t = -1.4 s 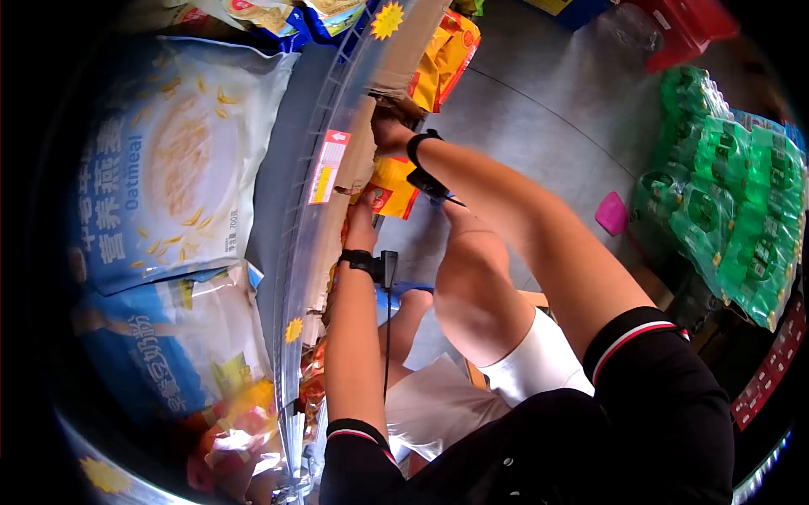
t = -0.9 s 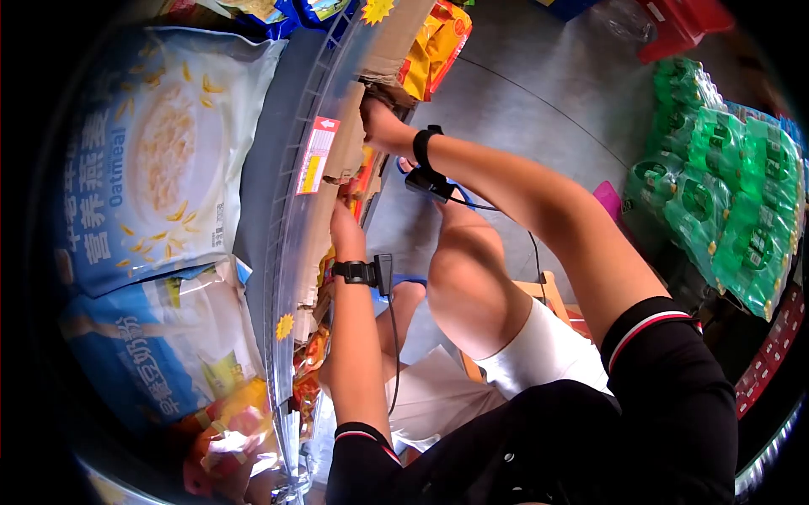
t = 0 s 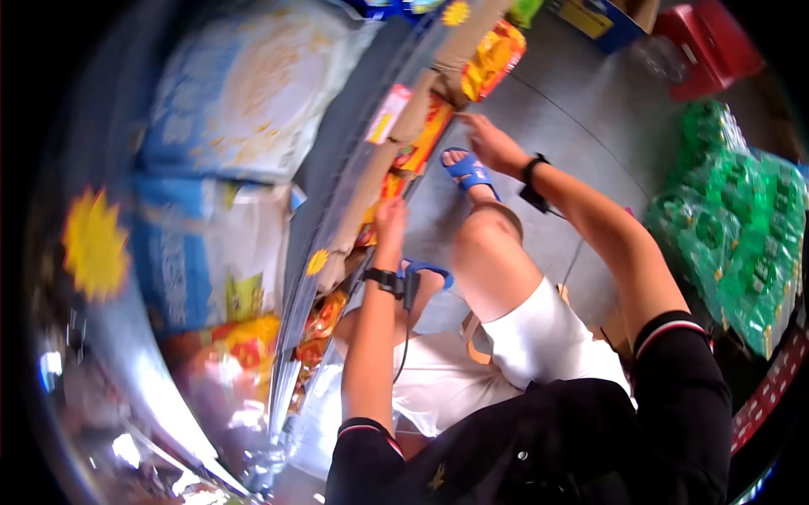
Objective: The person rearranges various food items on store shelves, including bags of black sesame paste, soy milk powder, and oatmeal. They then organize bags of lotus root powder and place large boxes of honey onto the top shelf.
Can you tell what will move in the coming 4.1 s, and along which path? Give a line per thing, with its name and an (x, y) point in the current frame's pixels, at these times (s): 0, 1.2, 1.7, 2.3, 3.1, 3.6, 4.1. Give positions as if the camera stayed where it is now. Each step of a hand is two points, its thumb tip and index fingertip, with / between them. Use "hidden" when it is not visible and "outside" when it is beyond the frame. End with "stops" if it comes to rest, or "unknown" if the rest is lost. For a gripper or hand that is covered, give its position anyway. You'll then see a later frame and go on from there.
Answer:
left hand: (402, 202)/(401, 198) (365, 443)/(361, 435) (354, 452)/(349, 444) (348, 409)/(348, 404) (392, 481)/(400, 483) outside outside
right hand: (476, 143)/(462, 117) (378, 373)/(407, 361) (388, 331)/(421, 330) (379, 343)/(407, 334) (339, 451)/(353, 435) outside/(277, 501) outside

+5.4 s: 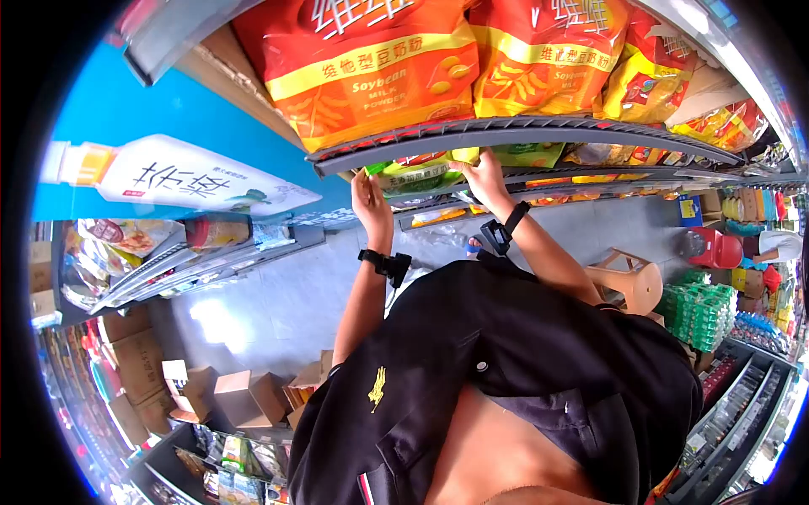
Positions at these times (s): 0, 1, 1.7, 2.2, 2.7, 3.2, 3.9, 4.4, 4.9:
left hand: (375, 177)/(368, 170) (369, 165)/(359, 157) (414, 193)/(369, 177) (411, 184)/(370, 174) (418, 215)/(408, 212) (505, 156)/(471, 136) (504, 165)/(481, 148) (462, 247)/(459, 234) (362, 274)/(366, 276)
right hand: (450, 163)/(463, 145) (445, 166)/(457, 138) (442, 183)/(474, 150) (440, 180)/(463, 150) (507, 172)/(523, 157) (547, 154)/(571, 136) (550, 147)/(561, 133) (542, 242)/(548, 234) (523, 313)/(525, 312)

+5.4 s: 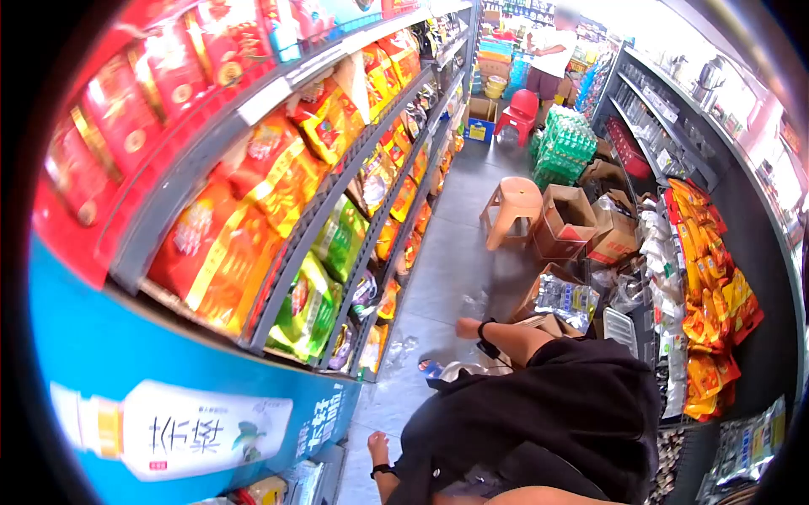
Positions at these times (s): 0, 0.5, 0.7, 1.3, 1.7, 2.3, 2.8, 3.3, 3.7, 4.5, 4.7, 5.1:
left hand: (378, 430)/(380, 430) outside outside outside outside outside unknown
right hand: (459, 335)/(461, 334) (434, 393)/(436, 393) (389, 421)/(390, 417) outside outside unknown

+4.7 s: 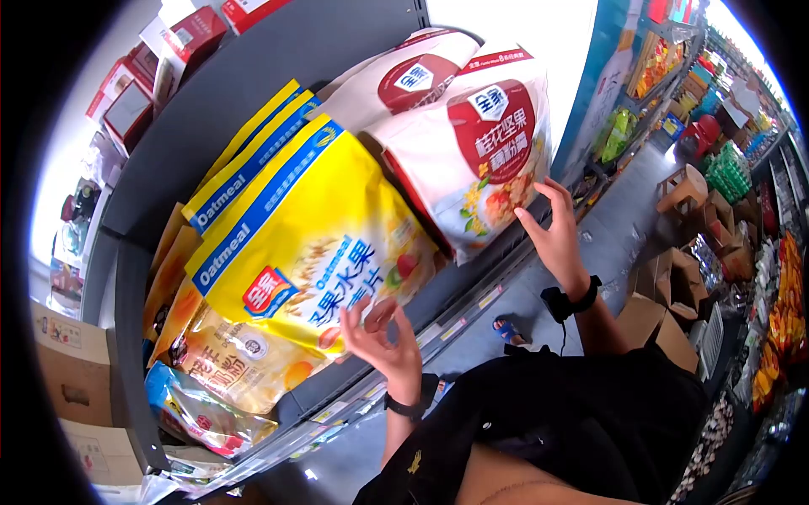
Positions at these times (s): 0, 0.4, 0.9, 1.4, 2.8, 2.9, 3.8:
left hand: (401, 311)/(343, 306) (478, 223)/(415, 201) (486, 228)/(431, 223) (479, 225)/(416, 219) (534, 404)/(533, 388) (521, 402)/(520, 391) outside
right hand: (520, 213)/(542, 181) (536, 186)/(556, 153) (527, 196)/(547, 146) (516, 194)/(545, 152) (593, 369)/(594, 364) (593, 370)/(595, 366) outside

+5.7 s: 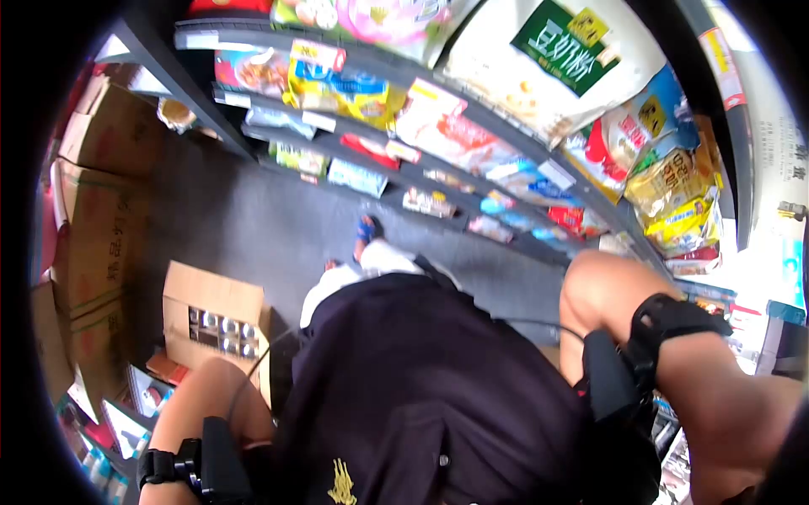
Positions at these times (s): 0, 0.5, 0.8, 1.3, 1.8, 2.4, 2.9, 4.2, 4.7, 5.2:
white and lime lotus root powder bag: (373, 19) (373, 19) (373, 19) (408, 43) (385, 38) (370, 11) outside outside outside outside

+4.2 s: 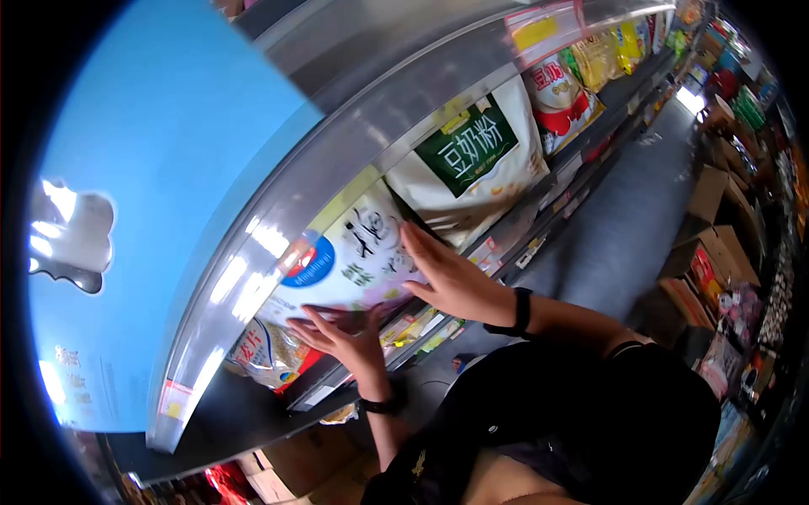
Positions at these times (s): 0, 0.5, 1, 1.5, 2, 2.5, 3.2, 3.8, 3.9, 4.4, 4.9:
white soy milk powder bag with dark green label: (468, 160) (468, 160) (460, 141) (457, 138) (466, 144) (468, 164) stops
light blue honey gift box: (133, 202) (133, 202) (133, 202) (133, 202) (133, 202) (133, 202) (133, 202) (133, 202) (133, 202) (126, 181) (107, 183)
left hand: (380, 309)/(303, 309) (408, 298)/(367, 296) (482, 210)/(424, 201) (476, 201)/(428, 194) (483, 219)/(424, 219) (450, 269)/(432, 261) (308, 475)/(302, 473) (159, 471)/(135, 479) (142, 448)/(116, 463) (133, 407)/(106, 423) (128, 407)/(107, 437)
right hand: (409, 284)/(409, 225) (474, 257)/(460, 234) (522, 167)/(533, 121) (515, 167)/(517, 122) (532, 172)/(543, 127) (591, 130)/(589, 113) (728, 87)/(722, 76) unknown

